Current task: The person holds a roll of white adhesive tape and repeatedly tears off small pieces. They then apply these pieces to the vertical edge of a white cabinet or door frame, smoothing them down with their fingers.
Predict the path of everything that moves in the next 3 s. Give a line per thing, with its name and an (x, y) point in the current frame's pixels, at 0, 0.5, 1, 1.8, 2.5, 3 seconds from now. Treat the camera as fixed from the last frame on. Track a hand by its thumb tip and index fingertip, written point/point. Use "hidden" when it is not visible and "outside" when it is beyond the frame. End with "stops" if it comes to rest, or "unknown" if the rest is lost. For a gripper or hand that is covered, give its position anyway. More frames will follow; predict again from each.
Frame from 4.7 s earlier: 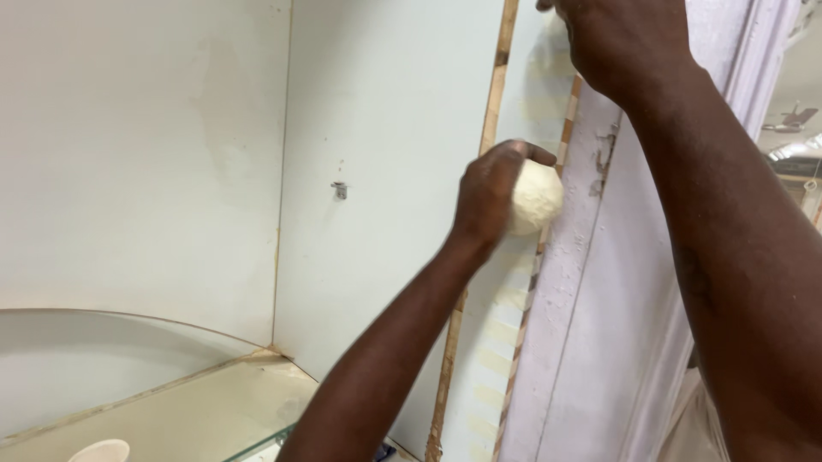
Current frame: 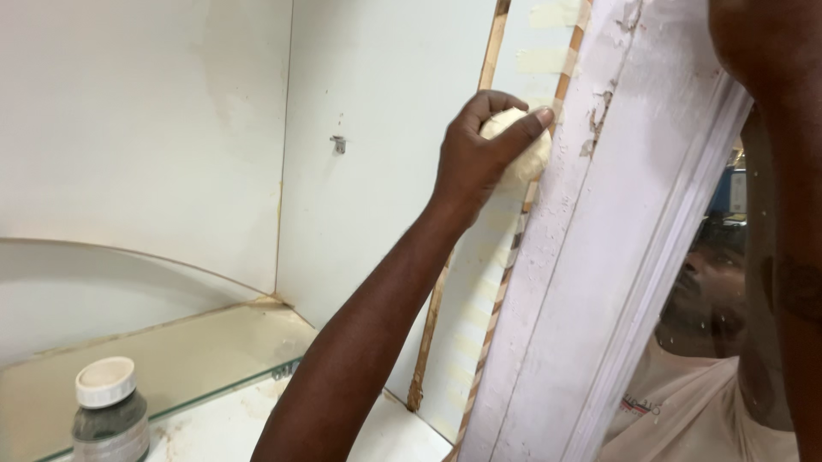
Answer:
ball of cream masking tape: (516, 145) (495, 145) (509, 146) (531, 153) (575, 156) (611, 164)
strip of masking tape: hidden (559, 159) (573, 175) (597, 141) (625, 144) hidden
left hand: (544, 117)/(527, 117) (470, 99)/(483, 99) (473, 99)/(491, 96) (486, 99)/(504, 101) (599, 195)/(550, 96) (595, 213)/(565, 88)

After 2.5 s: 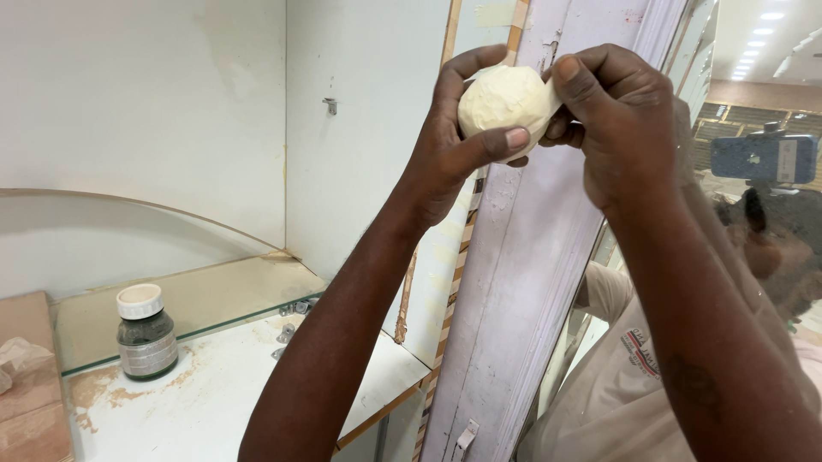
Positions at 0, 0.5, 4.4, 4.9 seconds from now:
ball of cream masking tape: (505, 109) (531, 115) (491, 137) (476, 125)
left hand: (515, 142)/(491, 54) (509, 157)/(500, 46) (473, 71)/(513, 88) (452, 61)/(495, 84)
right hand: (568, 61)/(552, 78) (585, 80)/(553, 67) unknown

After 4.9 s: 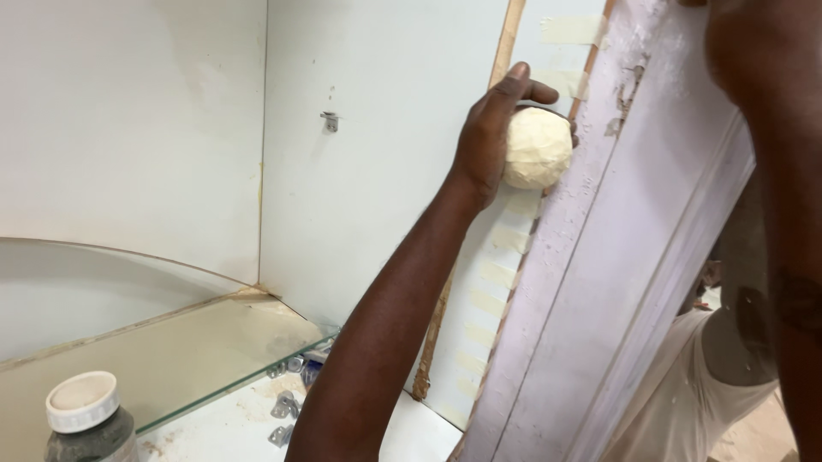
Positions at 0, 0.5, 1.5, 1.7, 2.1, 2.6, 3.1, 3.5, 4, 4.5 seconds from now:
ball of cream masking tape: (536, 148) (538, 142) (465, 139) (447, 145) (467, 129) (524, 114) (523, 117) (534, 115) (565, 145) (567, 148)
strip of masking tape: hidden hidden (647, 1) outside outside outside (647, 4) (745, 38) (646, 118) hidden
left hand: (519, 75)/(552, 101) (541, 67)/(532, 97) (416, 89)/(437, 103) (384, 101)/(428, 104) (476, 99)/(447, 95) (523, 86)/(507, 74) (522, 87)/(507, 74) (545, 87)/(520, 70) (566, 117)/(562, 91) (578, 124)/(562, 95)
right hand: outside/(702, 12) outside outside outside outside outside (698, 16)/(677, 13) (789, 51)/(787, 45) (676, 124)/(694, 98) (588, 218)/(618, 146)

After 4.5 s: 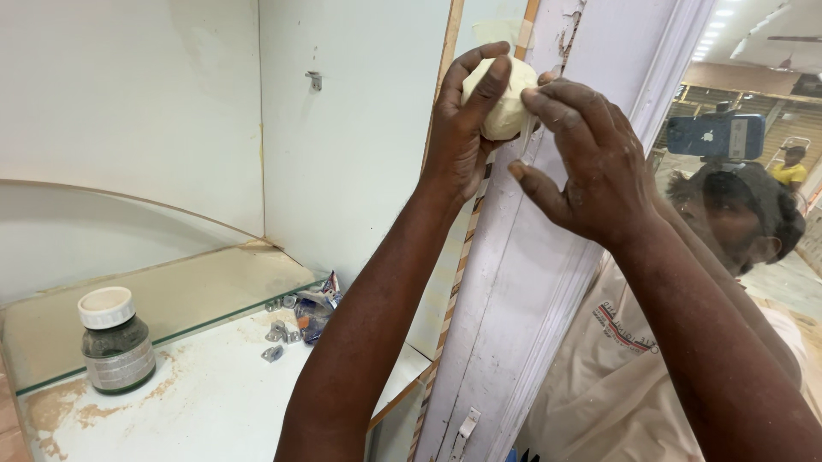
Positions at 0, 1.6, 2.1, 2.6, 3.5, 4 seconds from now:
ball of cream masking tape: (501, 98) (493, 70) (483, 67) (482, 66) (494, 72) (493, 71)
left hand: (499, 71)/(503, 49) (516, 89)/(498, 28) (501, 86)/(487, 24) (499, 85)/(485, 28) (527, 118)/(491, 32) (504, 85)/(494, 33)

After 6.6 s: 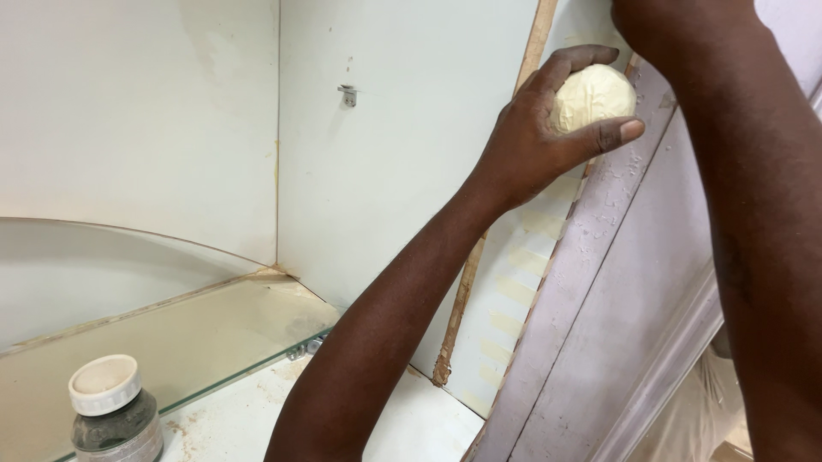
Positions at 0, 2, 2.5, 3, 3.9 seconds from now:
ball of cream masking tape: (592, 105) (589, 96) (616, 141) (638, 170) (543, 161)
strip of masking tape: hidden hidden (673, 157) (674, 137) hidden
left hand: (638, 134)/(605, 57) (641, 113)/(592, 47) (623, 127)/(596, 80) (692, 212)/(629, 105) (596, 213)/(536, 117)

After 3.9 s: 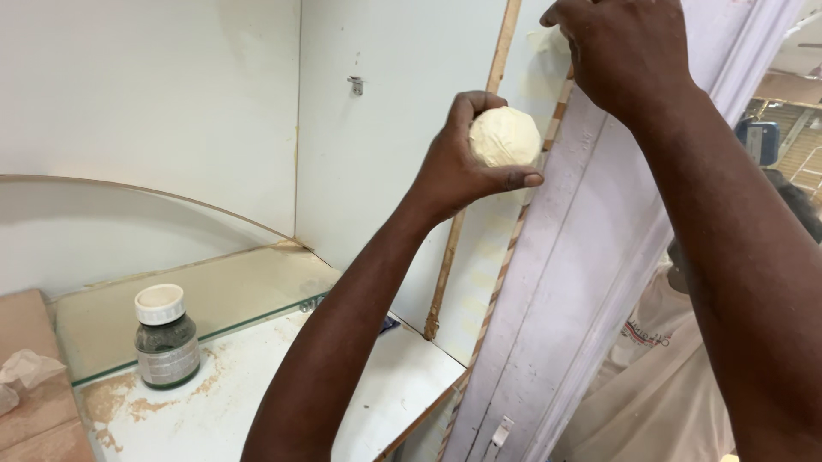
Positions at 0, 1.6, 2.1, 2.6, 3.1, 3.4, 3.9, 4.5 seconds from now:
ball of cream masking tape: (503, 141) (519, 151) (520, 150) (512, 146) (514, 148) (509, 191) (361, 312) outside
strip of masking tape: (547, 41) (547, 41) (590, 36) (581, 41) (610, 59) (609, 114) (377, 267) hidden
left hand: (542, 183)/(501, 105) (545, 187)/(521, 114) (547, 185)/(522, 115) (544, 180)/(512, 117) (544, 184)/(514, 116) (538, 229)/(504, 145) (424, 359)/(311, 217) outside/(42, 424)
right hand: (573, 23)/(561, 25) (547, 28)/(539, 21) (608, 32)/(607, 37) (611, 25)/(615, 20) (677, 65)/(665, 71) (636, 121)/(649, 97) (391, 277)/(409, 267) outside

